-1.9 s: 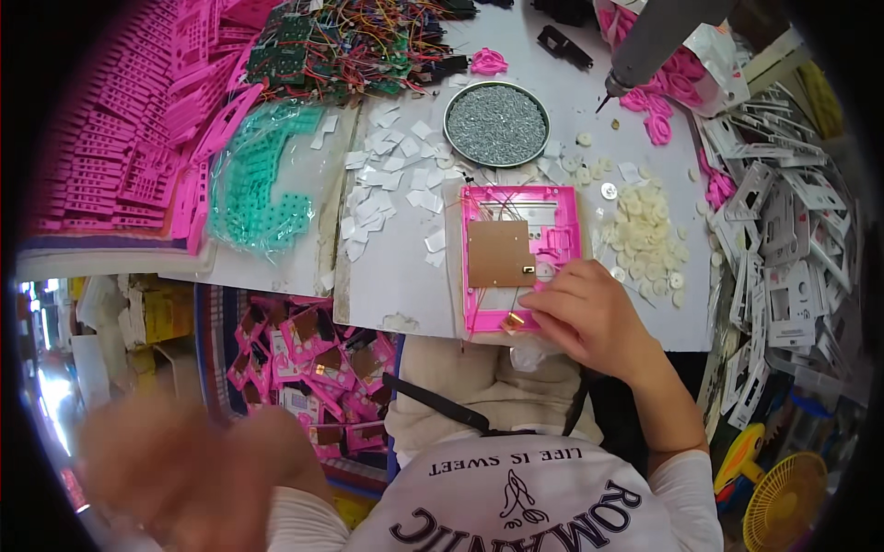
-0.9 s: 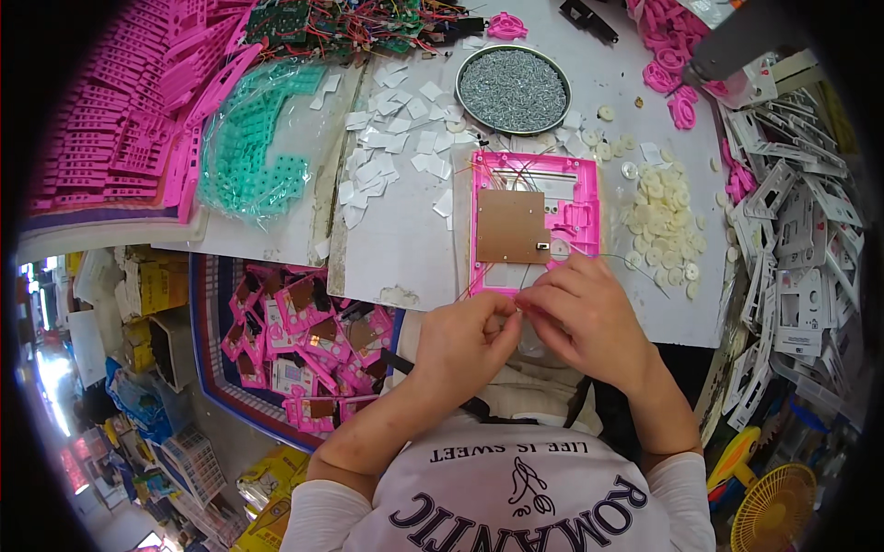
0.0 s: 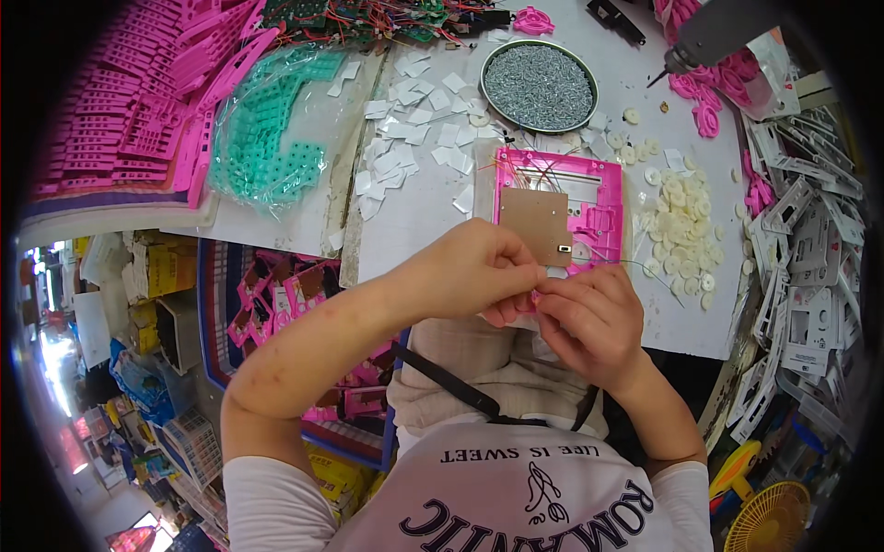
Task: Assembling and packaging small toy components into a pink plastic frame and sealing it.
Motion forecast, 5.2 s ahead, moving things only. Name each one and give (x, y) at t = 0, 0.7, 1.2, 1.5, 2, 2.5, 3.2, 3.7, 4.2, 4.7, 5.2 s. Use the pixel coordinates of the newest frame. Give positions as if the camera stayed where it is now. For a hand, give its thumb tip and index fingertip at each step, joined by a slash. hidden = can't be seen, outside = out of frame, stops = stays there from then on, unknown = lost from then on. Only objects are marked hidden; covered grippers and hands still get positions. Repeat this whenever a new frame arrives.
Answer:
small spring contact on a wire: hidden hidden hidden hidden (478, 209) (486, 236) (572, 275) (582, 289) (590, 301) (597, 310) (597, 315)
left hand: (529, 281)/(528, 288) (509, 276)/(506, 267) (485, 214)/(470, 205) (469, 276)/(460, 266) (500, 221)/(502, 223) (503, 248)/(513, 245) (550, 302)/(557, 287) (503, 311)/(513, 287) (501, 312)/(512, 288) (559, 352)/(584, 309) (562, 333)/(570, 311)
right hand: (545, 317)/(547, 302) (541, 301)/(536, 284) (547, 309)/(530, 288) (548, 303)/(527, 271) (559, 336)/(524, 284) (540, 329)/(535, 270) (593, 297)/(591, 269) (608, 335)/(607, 319) (605, 329)/(605, 316) (599, 335)/(598, 311) (585, 211)/(590, 205)

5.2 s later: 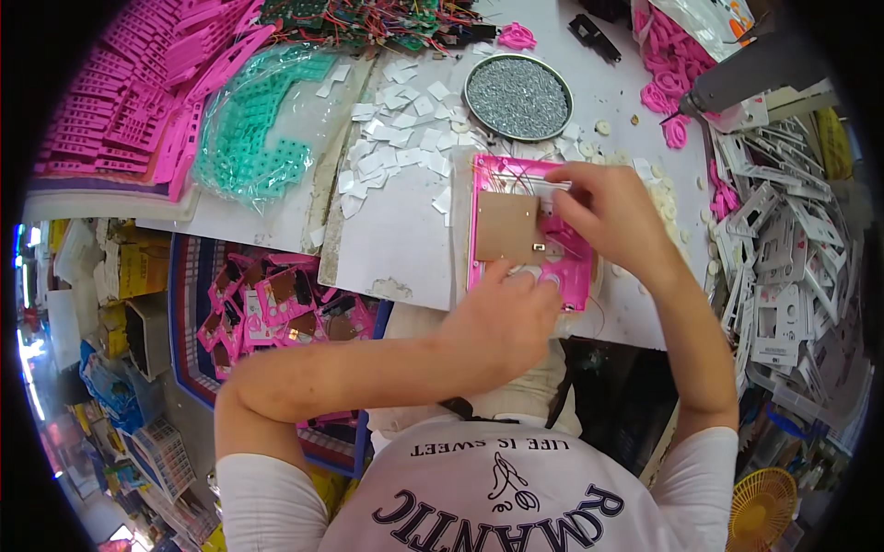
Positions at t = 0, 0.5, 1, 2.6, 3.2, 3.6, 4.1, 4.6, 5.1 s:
colored wires with small switch: (522, 182) (516, 186) (517, 226) (521, 231) (525, 206) (526, 202) (519, 186) (530, 209) (540, 216)
left hand: (534, 328)/(542, 307) (499, 199)/(496, 189) (517, 171)/(507, 169) (481, 176)/(464, 184) (514, 181)/(515, 174) (512, 170)/(518, 164) (508, 165)/(504, 156) (536, 186)/(535, 176) (529, 206)/(525, 197)
right hand: (555, 212)/(560, 208) (534, 187)/(548, 177) (530, 238)/(520, 227) (541, 237)/(526, 203) (552, 210)/(542, 177) (559, 220)/(536, 184) (547, 208)/(534, 181) (547, 224)/(544, 207) (545, 243)/(555, 241)

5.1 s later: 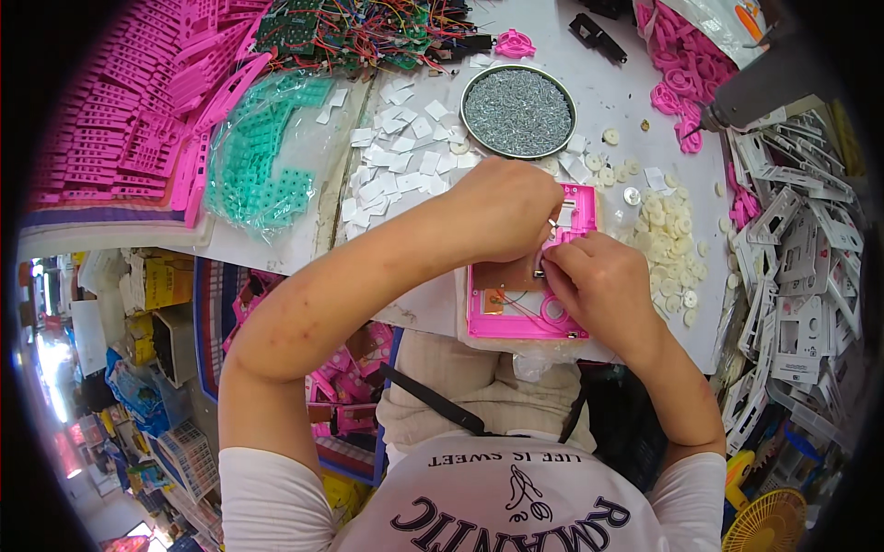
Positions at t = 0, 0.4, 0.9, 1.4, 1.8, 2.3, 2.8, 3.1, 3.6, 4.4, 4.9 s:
colored wires with small switch: (547, 237) hidden hidden hidden hidden hidden hidden hidden hidden (517, 221) (506, 247)
left hand: (536, 227)/(532, 217) (533, 241)/(535, 224) (537, 238)/(539, 226) (541, 221)/(539, 212) (542, 219)/(540, 212) (540, 218)/(538, 214) (544, 217)/(546, 211) (549, 218)/(555, 206) (541, 208)/(552, 200) (489, 234)/(499, 223) (485, 301)/(490, 288)
right hand: (552, 267)/(562, 264) (560, 266)/(566, 263) (569, 260)/(571, 249) (564, 239)/(569, 231) (570, 258)/(562, 240) (565, 265)/(558, 228) (566, 272)/(555, 230) (564, 271)/(558, 230) (575, 286)/(569, 255) (564, 274)/(557, 238) (549, 254)/(539, 222)

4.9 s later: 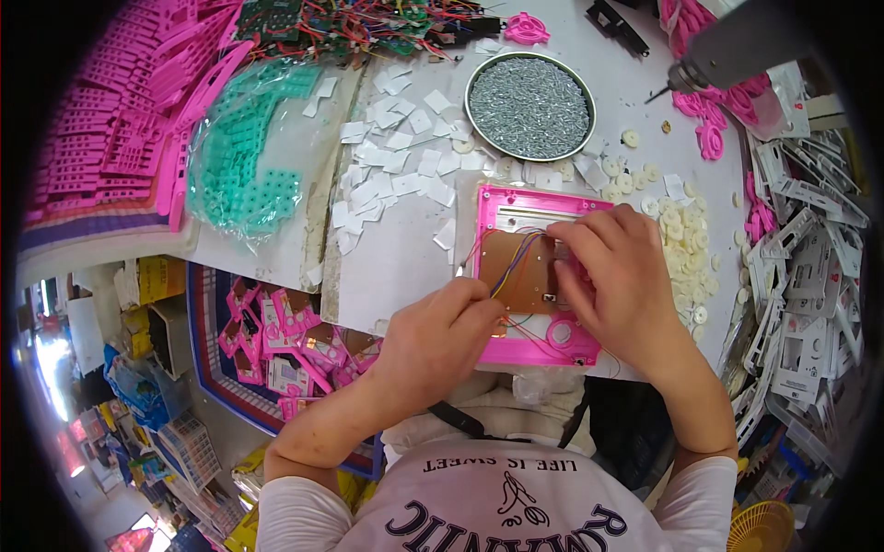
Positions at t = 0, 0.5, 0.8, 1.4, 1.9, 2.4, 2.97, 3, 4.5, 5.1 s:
black plastic module: (616, 26) (616, 26) (616, 26) (616, 26) (616, 26) (791, 222) (544, 278) (539, 280) (562, 264) (584, 279)
colored wires with small switch: (515, 262) (511, 252) (548, 220) (551, 243) (539, 247) (527, 250) (508, 220) (505, 220) hidden hidden
left hand: (490, 318)/(497, 307) (468, 250)/(492, 232) (530, 227)/(538, 212) (533, 243)/(537, 233) (526, 276)/(535, 265) (511, 240)/(508, 227) (501, 233)/(502, 224) (499, 236)/(500, 227) (523, 269)/(513, 244) (531, 297)/(531, 260)
right hand: (562, 271)/(554, 236) (517, 322)/(501, 293) (558, 237)/(564, 209) (588, 262)/(591, 193) (645, 73)/(652, 41) (795, 211)/(800, 196) (550, 271)/(546, 219) (561, 288)/(559, 229) (579, 283)/(579, 233) (577, 288)/(575, 252)

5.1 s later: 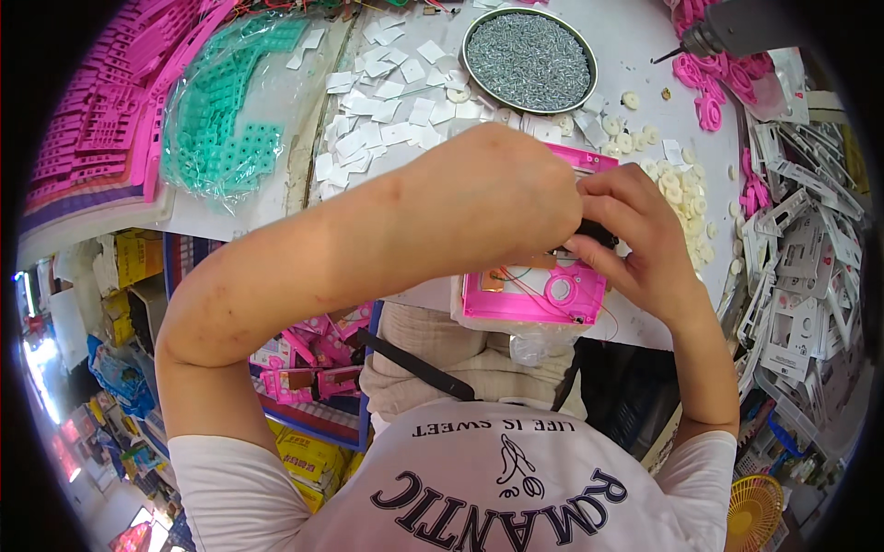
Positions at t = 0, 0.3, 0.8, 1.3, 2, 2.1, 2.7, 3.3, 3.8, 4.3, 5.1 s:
black plastic module: (586, 232) (551, 227) (560, 230) (559, 232) (552, 233) (554, 233) (570, 236) (569, 227) (549, 230) (537, 231) (537, 231)
left hand: (527, 252)/(527, 213) (525, 231)/(548, 204) (530, 219)/(552, 202) (546, 209)/(541, 195) (557, 204)/(542, 198) (557, 204)/(542, 199) (556, 202)/(539, 198) (546, 197)/(530, 192) (532, 191)/(519, 181) (534, 203)/(523, 196) (543, 211)/(523, 197)
right hand: (575, 243)/(574, 205) (574, 247)/(569, 217) (577, 247)/(574, 216) (582, 252)/(575, 219) (591, 261)/(585, 214) (590, 262)/(584, 213) (596, 260)/(595, 211) (580, 249)/(585, 198) (567, 244)/(560, 208) (569, 255)/(556, 209) (562, 253)/(561, 211)

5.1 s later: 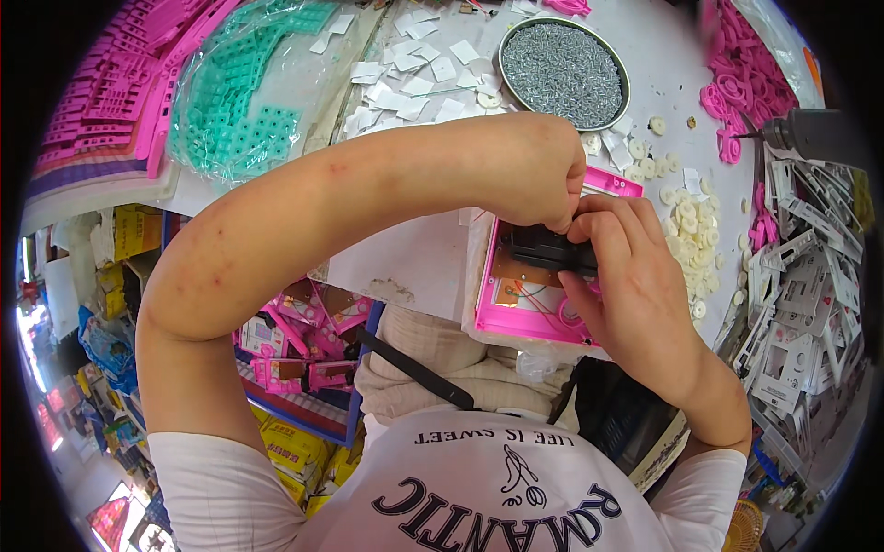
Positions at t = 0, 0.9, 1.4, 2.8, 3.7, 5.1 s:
black plastic module: (555, 248) (553, 247) (564, 248) (564, 249) (572, 248) (587, 248)
gray electric screwdriver: (820, 135) (820, 135) (820, 135) (820, 135) (813, 128) (757, 312)
left hand: (566, 230)/(548, 213) (563, 224)/(548, 211) (559, 221)/(547, 210) (566, 225)/(546, 219) (559, 81)/(550, 71) (551, 278)/(565, 227)

